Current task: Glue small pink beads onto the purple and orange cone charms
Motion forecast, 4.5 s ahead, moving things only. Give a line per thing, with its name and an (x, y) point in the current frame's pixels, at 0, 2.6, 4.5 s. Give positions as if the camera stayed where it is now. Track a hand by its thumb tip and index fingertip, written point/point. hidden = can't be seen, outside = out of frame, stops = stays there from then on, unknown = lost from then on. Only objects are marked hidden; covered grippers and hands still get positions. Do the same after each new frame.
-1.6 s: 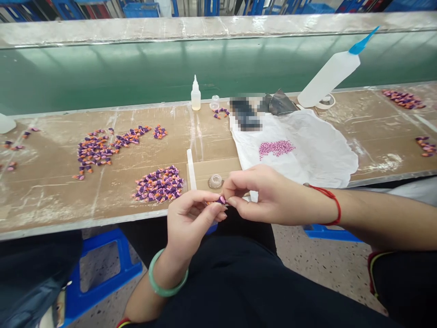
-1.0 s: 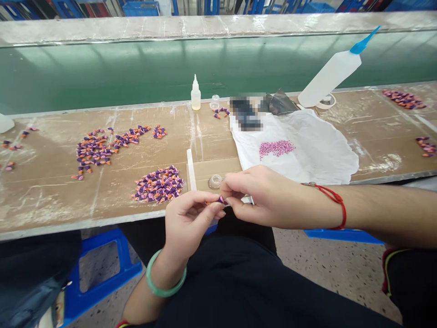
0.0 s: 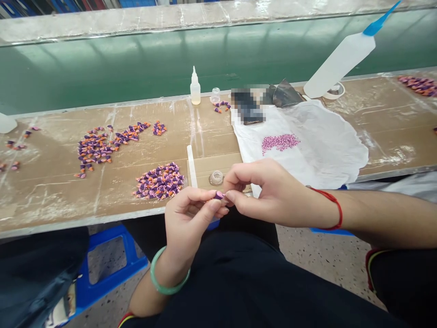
purple and orange cone charm: (218, 195) (210, 178) hidden
left hand: (221, 200)/(216, 196) (217, 179)/(210, 176) unknown
right hand: (227, 195)/(232, 204) (236, 176)/(234, 180) (294, 144)/(293, 151)

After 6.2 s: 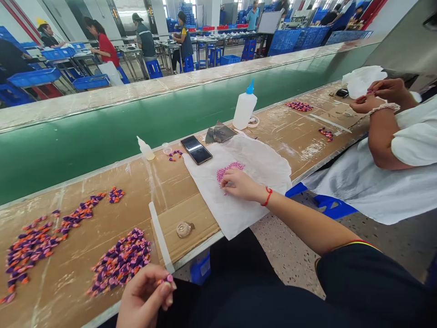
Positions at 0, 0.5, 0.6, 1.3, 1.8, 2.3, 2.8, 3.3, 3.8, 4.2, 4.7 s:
purple and orange cone charm: (168, 279) (170, 279) (171, 278) (189, 258) (194, 253) (205, 234) (201, 237) (201, 245) (202, 251) (203, 245) (175, 257)
left hand: (172, 277)/(168, 279) (170, 279)/(168, 281) (175, 276)/(171, 279) (185, 252)/(188, 260) (194, 246)/(197, 253) (208, 228)/(210, 234) (202, 230)/(202, 240) (203, 235)/(203, 244) (205, 240)/(202, 251) (200, 242)/(204, 254) (178, 259)/(176, 257)
right hand: (226, 187)/(225, 190) (223, 187)/(223, 190) (222, 187)/(223, 190) (224, 187)/(225, 190) (220, 190)/(222, 195) (207, 223)/(212, 233) (206, 227)/(208, 233) (205, 232)/(213, 239) (206, 236)/(209, 243) (207, 238)/(212, 245) (192, 227)/(196, 230)

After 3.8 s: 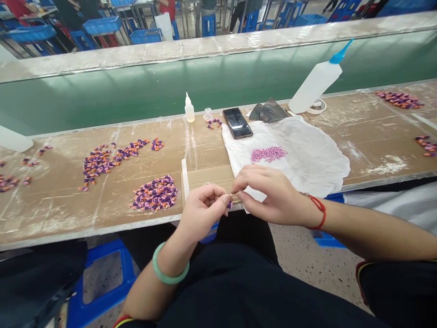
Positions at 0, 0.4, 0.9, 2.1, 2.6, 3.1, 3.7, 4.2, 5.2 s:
purple and orange cone charm: (229, 204) (230, 201) (199, 203) (196, 201) (200, 201) (200, 201) (201, 200) (181, 194) hidden
left hand: (235, 196)/(228, 205) (228, 197)/(229, 208) (202, 205)/(200, 204) (197, 204)/(195, 203) (203, 205)/(198, 204) (203, 204)/(199, 203) (205, 203)/(199, 202) (182, 195)/(181, 196) (155, 154)/(156, 154)
right hand: (237, 193)/(238, 200) (236, 196)/(240, 203) (219, 187)/(223, 189) (202, 201)/(208, 202) (207, 202)/(211, 204) (207, 201)/(211, 206) (207, 202)/(214, 205) (235, 160)/(234, 169) (275, 146)/(272, 152)

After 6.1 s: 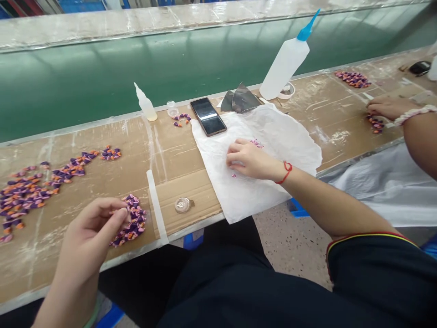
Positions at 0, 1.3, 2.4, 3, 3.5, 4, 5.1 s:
purple and orange cone charm: (127, 215) (202, 239) (190, 231) (198, 243) (184, 239) (169, 234) (154, 241)
left hand: (131, 211)/(125, 210) (221, 234)/(221, 217) (201, 227)/(203, 238) (209, 229)/(199, 240) (191, 227)/(196, 241) (175, 231)/(172, 236) (154, 249)/(158, 240)
right hand: (231, 163)/(232, 169) (216, 210)/(212, 218) (209, 221)/(212, 229) (208, 235)/(206, 242) (203, 226)/(204, 234) (198, 210)/(201, 216) (166, 233)/(172, 233)

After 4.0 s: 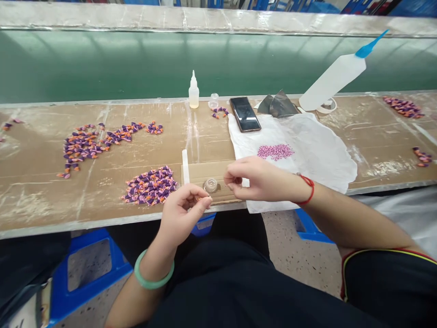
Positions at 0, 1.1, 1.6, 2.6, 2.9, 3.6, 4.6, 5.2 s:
purple and orange cone charm: hidden hidden hidden hidden hidden hidden (149, 130) (180, 193)
left hand: (213, 198)/(209, 201) (204, 201)/(199, 200) (212, 206)/(204, 202) (213, 204)/(206, 199) (213, 200)/(206, 197) (156, 174)/(155, 171) (154, 132)/(148, 132) (181, 188)/(177, 196)
right hand: (235, 186)/(237, 191) (210, 195)/(214, 196) (218, 199)/(217, 204) (214, 200)/(219, 204) (215, 197)/(218, 202) (257, 154)/(253, 156) (290, 151)/(286, 153) (263, 159)/(262, 162)

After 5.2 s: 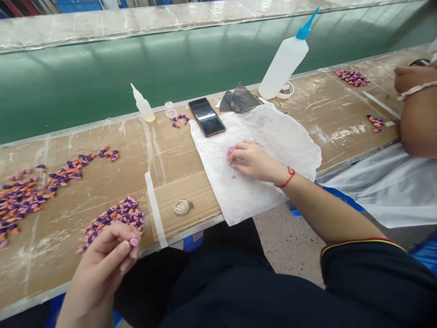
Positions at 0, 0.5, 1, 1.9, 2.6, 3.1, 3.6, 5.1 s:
purple and orange cone charm: (134, 241) (149, 243) (155, 247) (190, 257) (180, 244) (183, 245) (162, 249) (148, 270)
left hand: (132, 236)/(132, 244) (145, 239)/(148, 244) (157, 238)/(160, 246) (186, 254)/(193, 231) (180, 233)/(181, 244) (183, 235)/(181, 247) (167, 248)/(165, 246) (152, 278)/(147, 269)
right hand: (232, 164)/(232, 166) (234, 164)/(235, 168) (233, 165)/(235, 171) (201, 217)/(183, 238) (181, 230)/(179, 233) (188, 234)/(192, 241) (191, 202)/(193, 207) (166, 260)/(169, 262)

